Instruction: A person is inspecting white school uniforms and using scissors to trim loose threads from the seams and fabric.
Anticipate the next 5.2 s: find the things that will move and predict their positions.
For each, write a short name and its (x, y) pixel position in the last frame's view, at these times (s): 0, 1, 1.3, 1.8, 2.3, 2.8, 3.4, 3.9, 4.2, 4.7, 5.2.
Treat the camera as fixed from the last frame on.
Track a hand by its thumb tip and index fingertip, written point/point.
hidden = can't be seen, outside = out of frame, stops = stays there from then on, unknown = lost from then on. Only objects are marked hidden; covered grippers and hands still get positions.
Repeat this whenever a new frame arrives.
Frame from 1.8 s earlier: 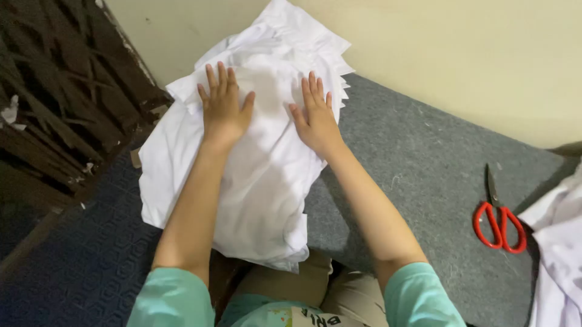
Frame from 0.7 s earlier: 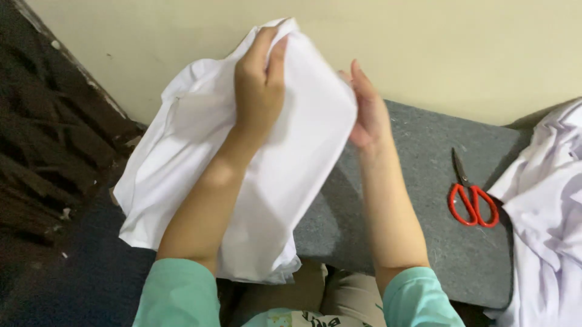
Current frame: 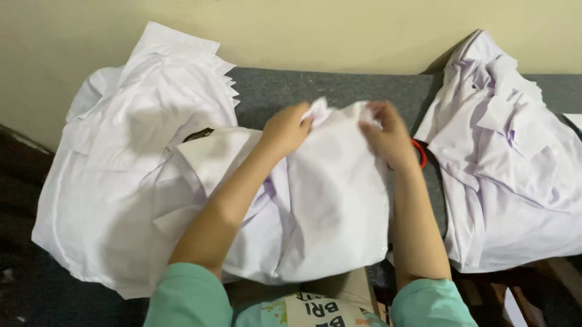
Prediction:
white uniform shirt: (300, 195) (319, 183) (332, 146) (302, 112) (307, 177) (318, 177) (302, 158) (315, 172) (323, 170) stops
left hand: (311, 119)/(307, 117) (356, 111)/(345, 106) (359, 18)/(365, 9) (272, 75)/(279, 60) (170, 181)/(196, 160) (262, 168)/(253, 157) (185, 112)/(167, 126) (167, 185)/(201, 166) (209, 205)/(248, 190) (197, 127)/(170, 140) (248, 146)/(239, 127)
right hand: (361, 131)/(368, 111) (405, 141)/(395, 137) (398, 138)/(388, 139) (396, 130)/(390, 138) (370, 193)/(366, 181) (392, 182)/(404, 145) (447, 156)/(455, 143) (369, 236)/(359, 211) (395, 223)/(380, 208) (428, 178)/(441, 191) (394, 159)/(411, 138)

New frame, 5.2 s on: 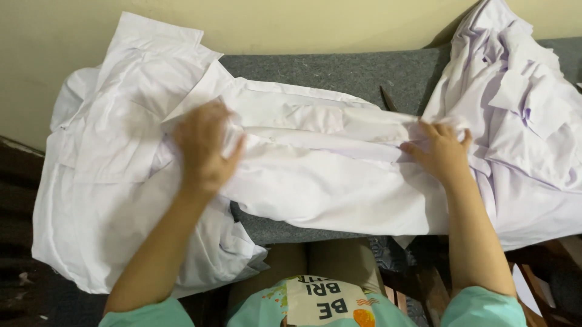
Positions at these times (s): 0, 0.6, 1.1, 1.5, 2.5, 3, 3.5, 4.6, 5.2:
white uniform shirt: (323, 159) (317, 161) (313, 158) (309, 166) (309, 166) (297, 165) (320, 169) stops
red-handled scissors: (387, 100) (399, 122) (406, 112) (391, 124) (371, 144) (313, 127) (298, 150) (299, 232) (300, 230)
left hand: (245, 137)/(234, 117) (304, 215)/(304, 196) (328, 183)/(329, 181) (358, 256)/(362, 258) (316, 235)/(323, 235) (228, 134)/(229, 109) (256, 213)/(251, 200) (260, 185)/(257, 186) (262, 187)/(260, 189)
right hand: (402, 145)/(420, 122) (412, 137)/(419, 135) (410, 130)/(425, 119) (385, 148)/(387, 143) (363, 162)/(370, 156) (295, 147)/(305, 144) (288, 166)/(296, 165) (322, 222)/(297, 262) (323, 217)/(302, 261)

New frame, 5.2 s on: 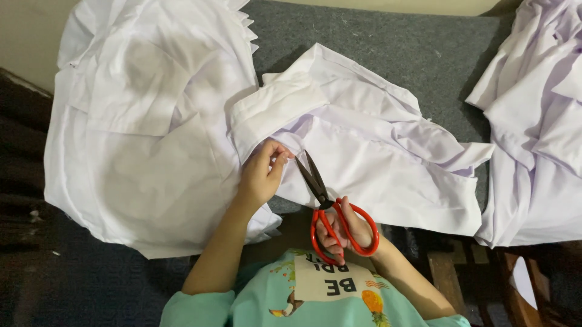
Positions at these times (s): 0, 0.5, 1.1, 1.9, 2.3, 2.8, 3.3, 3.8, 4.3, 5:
red-handled scissors: (327, 205) (326, 206) (326, 202) (358, 195) (359, 194) (354, 201) (324, 203) (325, 203) (331, 205) (426, 153)
left hand: (287, 154)/(285, 157) (285, 152)/(284, 156) (285, 152)/(285, 157) (290, 241)/(281, 244) (298, 179)/(299, 168) (301, 149)/(298, 147) (291, 152)/(289, 150) (293, 153)/(291, 152) (294, 160)/(292, 157) (302, 142)/(305, 120)
right hand: (349, 193)/(320, 234) (341, 195)/(324, 235) (334, 193)/(327, 232) (377, 196)/(351, 225) (384, 198)/(338, 219) (377, 202)/(335, 227) (345, 195)/(319, 236) (337, 195)/(325, 234) (343, 200)/(333, 236) (399, 170)/(414, 157)

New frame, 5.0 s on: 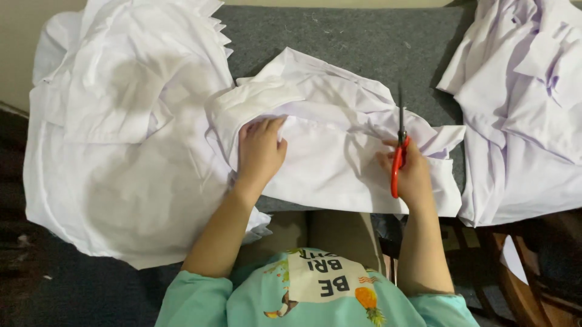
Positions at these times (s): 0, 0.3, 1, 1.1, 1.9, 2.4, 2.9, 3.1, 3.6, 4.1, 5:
white uniform shirt: (332, 136) (331, 135) (336, 132) (337, 130) (330, 124) (329, 128) (337, 128) (338, 131) (345, 137) (341, 138) (339, 133)
red-handled scissors: (401, 141) (402, 136) (423, 113) (437, 98) (410, 38) (404, 47) (422, 31) (423, 30) (385, 86) (382, 105) (373, 126)
left hand: (283, 141)/(284, 119) (258, 128)/(270, 125) (292, 128)/(289, 107) (281, 105)/(282, 68) (267, 44)/(272, 6) (271, 62)/(274, 43) (330, 77)/(334, 67) (351, 88)/(346, 74) (345, 81)/(342, 81) (336, 69)/(336, 69) (325, 103)/(322, 101)
right hand: (378, 159)/(391, 146) (387, 155)/(405, 151) (402, 141)/(414, 138) (410, 116)/(421, 116) (392, 63)/(401, 60) (385, 75)/(400, 73) (402, 48)/(416, 51) (401, 48)/(418, 50) (405, 69)/(373, 113) (406, 86)/(375, 134) (393, 106)/(374, 157)

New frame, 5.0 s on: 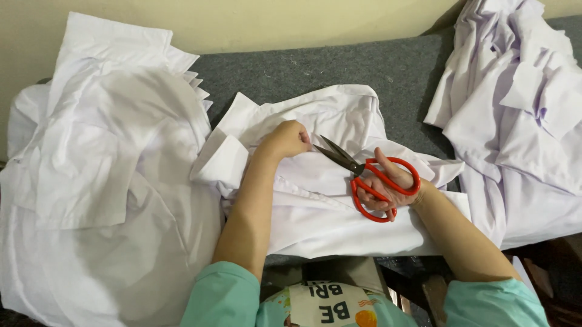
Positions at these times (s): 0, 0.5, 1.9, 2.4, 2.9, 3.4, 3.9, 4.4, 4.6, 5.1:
white uniform shirt: (327, 177) (326, 176) (326, 178) (320, 178) (302, 181) (315, 180) (328, 181) (330, 176) (325, 180) (326, 172)
red-handled scissors: (361, 170) (358, 166) (421, 98) (408, 128) (406, 123) (433, 134) (435, 134) (475, 104) (491, 97) (435, 157)
left hand: (310, 148)/(307, 145) (310, 142)/(308, 139) (308, 112)/(293, 82) (226, 84)/(224, 75) (139, 134)/(139, 126) (187, 147)/(184, 139) (308, 203)/(317, 177) (266, 100)/(261, 97) (304, 127)/(305, 108) (295, 198)/(277, 179)
right hand: (379, 148)/(365, 201) (374, 145)/(365, 193) (404, 104)/(408, 116) (399, 159)/(398, 156) (384, 155)/(399, 141) (432, 165)/(437, 158) (409, 171)/(425, 157) (427, 134)/(450, 132) (448, 121)/(470, 117) (427, 192)/(436, 178)

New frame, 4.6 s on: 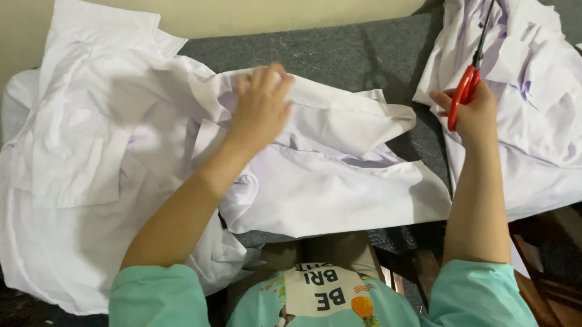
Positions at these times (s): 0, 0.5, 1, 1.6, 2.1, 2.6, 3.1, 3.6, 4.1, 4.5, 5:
white uniform shirt: (314, 154) (316, 149) (293, 103) (286, 126) (284, 125) (279, 127) (266, 128) (268, 127) (270, 127) (268, 131) (271, 132)
red-handled scissors: (474, 67) (422, 131) (488, 68) (434, 122) (458, 122) (417, 121) (377, 150) (364, 163) (363, 132) (365, 138) (396, 119)
left hand: (292, 102)/(292, 82) (286, 175)/(268, 157) (197, 79)/(196, 91) (223, 154)/(228, 156) (315, 170)/(313, 151) (346, 148)/(338, 109) (312, 166)/(290, 109) (338, 173)/(331, 162) (321, 152)/(317, 146) (313, 152)/(310, 142) (350, 190)/(339, 156)
right hand: (433, 93)/(454, 89) (414, 165)/(423, 152) (441, 93)/(468, 87) (417, 149)/(427, 136) (428, 141)/(436, 137) (386, 150)/(402, 142) (359, 183)/(375, 171) (347, 194)/(360, 183) (351, 148)/(358, 154) (332, 170)/(353, 160) (362, 152)/(380, 139)

